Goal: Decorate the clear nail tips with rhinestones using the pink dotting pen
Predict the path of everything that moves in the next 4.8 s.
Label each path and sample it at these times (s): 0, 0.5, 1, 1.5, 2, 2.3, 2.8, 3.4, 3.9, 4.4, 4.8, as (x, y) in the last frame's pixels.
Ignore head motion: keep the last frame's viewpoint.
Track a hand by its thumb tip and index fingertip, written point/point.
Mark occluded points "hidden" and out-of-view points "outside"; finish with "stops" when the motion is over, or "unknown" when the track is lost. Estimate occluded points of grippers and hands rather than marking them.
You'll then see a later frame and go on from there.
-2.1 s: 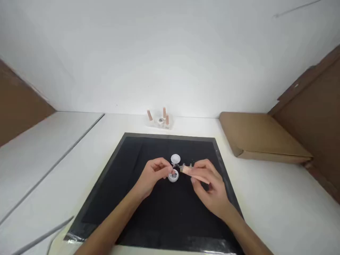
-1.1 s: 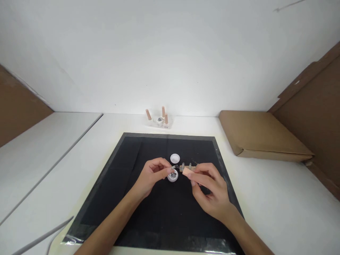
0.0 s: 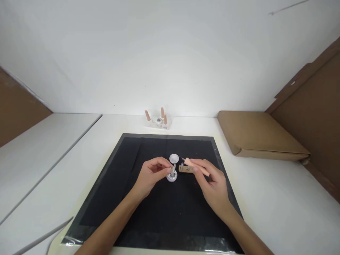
pink-handled applicator pen: (194, 166) (196, 170) (193, 173) (193, 175) (194, 175) (193, 176) (197, 170) (191, 171) (185, 178) (183, 178) (188, 174)
clear nail tip on small metal stand: (173, 169) (176, 173) (179, 177) (179, 178) (180, 179) (179, 180) (166, 164) (163, 157) (160, 152) (163, 154) (163, 157)
left hand: (173, 169)/(170, 169) (176, 173)/(173, 173) (179, 178)/(175, 176) (179, 178)/(175, 177) (180, 180)/(176, 180) (181, 181)/(176, 182) (168, 165)/(165, 164) (163, 160)/(162, 156) (163, 157)/(163, 154) (165, 158)/(165, 155) (165, 161)/(165, 156)
right hand: (195, 167)/(188, 162) (190, 169)/(183, 163) (181, 183)/(180, 173) (183, 181)/(180, 177) (181, 183)/(181, 176) (180, 185)/(179, 178) (187, 174)/(185, 165) (184, 171)/(179, 168) (179, 177)/(181, 180) (179, 179)/(176, 179) (181, 173)/(180, 175)

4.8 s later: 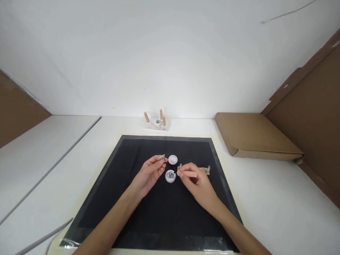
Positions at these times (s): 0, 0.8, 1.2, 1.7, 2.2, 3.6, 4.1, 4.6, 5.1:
pink-handled applicator pen: (186, 174) (194, 178) (193, 176) (194, 175) (196, 174) (185, 173) (201, 171) (198, 175) (198, 176)
clear nail tip on small metal stand: (162, 158) (174, 173) (175, 173) (176, 173) (171, 165) (167, 162) (174, 171) (177, 176) (177, 176)
left hand: (165, 161)/(164, 157) (176, 177)/(173, 179) (177, 179)/(173, 180) (177, 178)/(173, 179) (171, 169)/(169, 171) (168, 166)/(165, 167) (174, 176)/(171, 177) (175, 181)/(172, 180) (175, 182)/(172, 181)
right hand: (180, 173)/(179, 175) (193, 175)/(186, 178) (193, 174)/(186, 176) (194, 172)/(188, 175) (192, 169)/(187, 174) (183, 174)/(179, 176) (202, 169)/(198, 171) (198, 174)/(194, 173) (196, 176)/(194, 175)

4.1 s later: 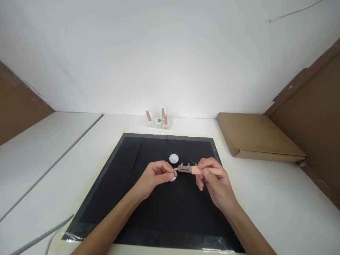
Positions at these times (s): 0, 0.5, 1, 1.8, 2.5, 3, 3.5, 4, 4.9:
pink-handled applicator pen: (203, 171) (200, 175) (200, 175) (198, 176) (198, 175) (197, 176) (197, 178) (201, 175) (199, 175)
clear nail tip on small metal stand: (175, 170) (178, 175) (179, 175) (178, 178) (178, 180) (178, 181) (179, 181) (179, 183) (180, 185)
left hand: (176, 175)/(172, 176) (177, 180)/(174, 179) (177, 181)/(174, 179) (178, 181)/(174, 178) (179, 184)/(175, 180) (179, 184)/(175, 181) (179, 185)/(176, 181) stops
right hand: (204, 169)/(200, 171) (200, 173)/(196, 173) (198, 175)/(196, 174) (196, 170)/(194, 175) (196, 168)/(194, 174) (194, 169)/(193, 176) (195, 171)/(194, 178) (200, 166)/(197, 175) (197, 167)/(195, 176)

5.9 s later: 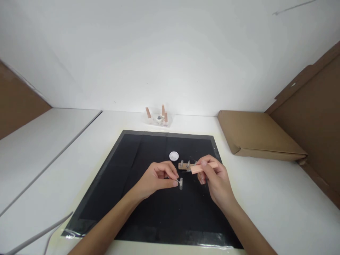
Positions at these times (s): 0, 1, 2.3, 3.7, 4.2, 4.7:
pink-handled applicator pen: (202, 168) (184, 171) (198, 165) (196, 167) stops
clear nail tip on small metal stand: (181, 183) (167, 158) (172, 166) (176, 169) stops
left hand: (179, 185)/(176, 182) (169, 162)/(166, 162) (172, 167)/(170, 163) (174, 172)/(172, 170) stops
right hand: (200, 160)/(198, 167) (182, 171)/(178, 170) (201, 156)/(197, 164) (196, 164)/(191, 166) (196, 166)/(191, 167) (198, 166)/(192, 166)

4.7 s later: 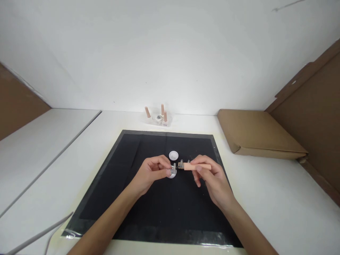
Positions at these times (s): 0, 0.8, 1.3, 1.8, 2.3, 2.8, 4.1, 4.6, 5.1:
pink-handled applicator pen: (195, 166) (196, 168) (197, 168) (195, 171) (193, 174) (195, 168) stops
right hand: (197, 166)/(191, 166) (197, 167)/(192, 168) (198, 166)/(194, 168) (195, 169)/(190, 170) (193, 172)/(189, 174) (196, 167)/(191, 168) (194, 168)/(190, 171) stops

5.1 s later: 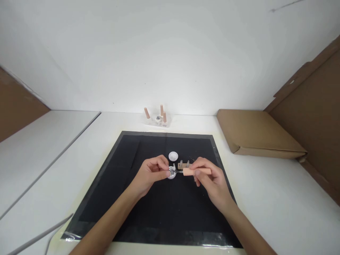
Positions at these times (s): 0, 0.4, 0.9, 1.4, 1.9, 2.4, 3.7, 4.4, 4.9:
pink-handled applicator pen: (194, 171) (210, 160) (222, 151) (230, 150) (231, 151) (229, 151) stops
clear nail tip on small metal stand: (173, 169) (172, 167) (169, 164) (208, 186) (213, 174) (207, 171) (205, 168) stops
left hand: (172, 174)/(167, 172) (169, 168)/(167, 166) (175, 169)/(172, 167) (208, 189)/(208, 187) (213, 179)/(214, 175) (206, 176)/(205, 173) (206, 175)/(204, 171) (199, 175)/(194, 169) (198, 174)/(195, 169)
right hand: (195, 169)/(191, 172) (211, 157)/(206, 159) (228, 148)/(225, 149) (235, 148)/(230, 148) (233, 149)/(234, 149) (231, 150)/(231, 151) (232, 149)/(234, 155) (230, 150)/(233, 155) (229, 150)/(232, 155)

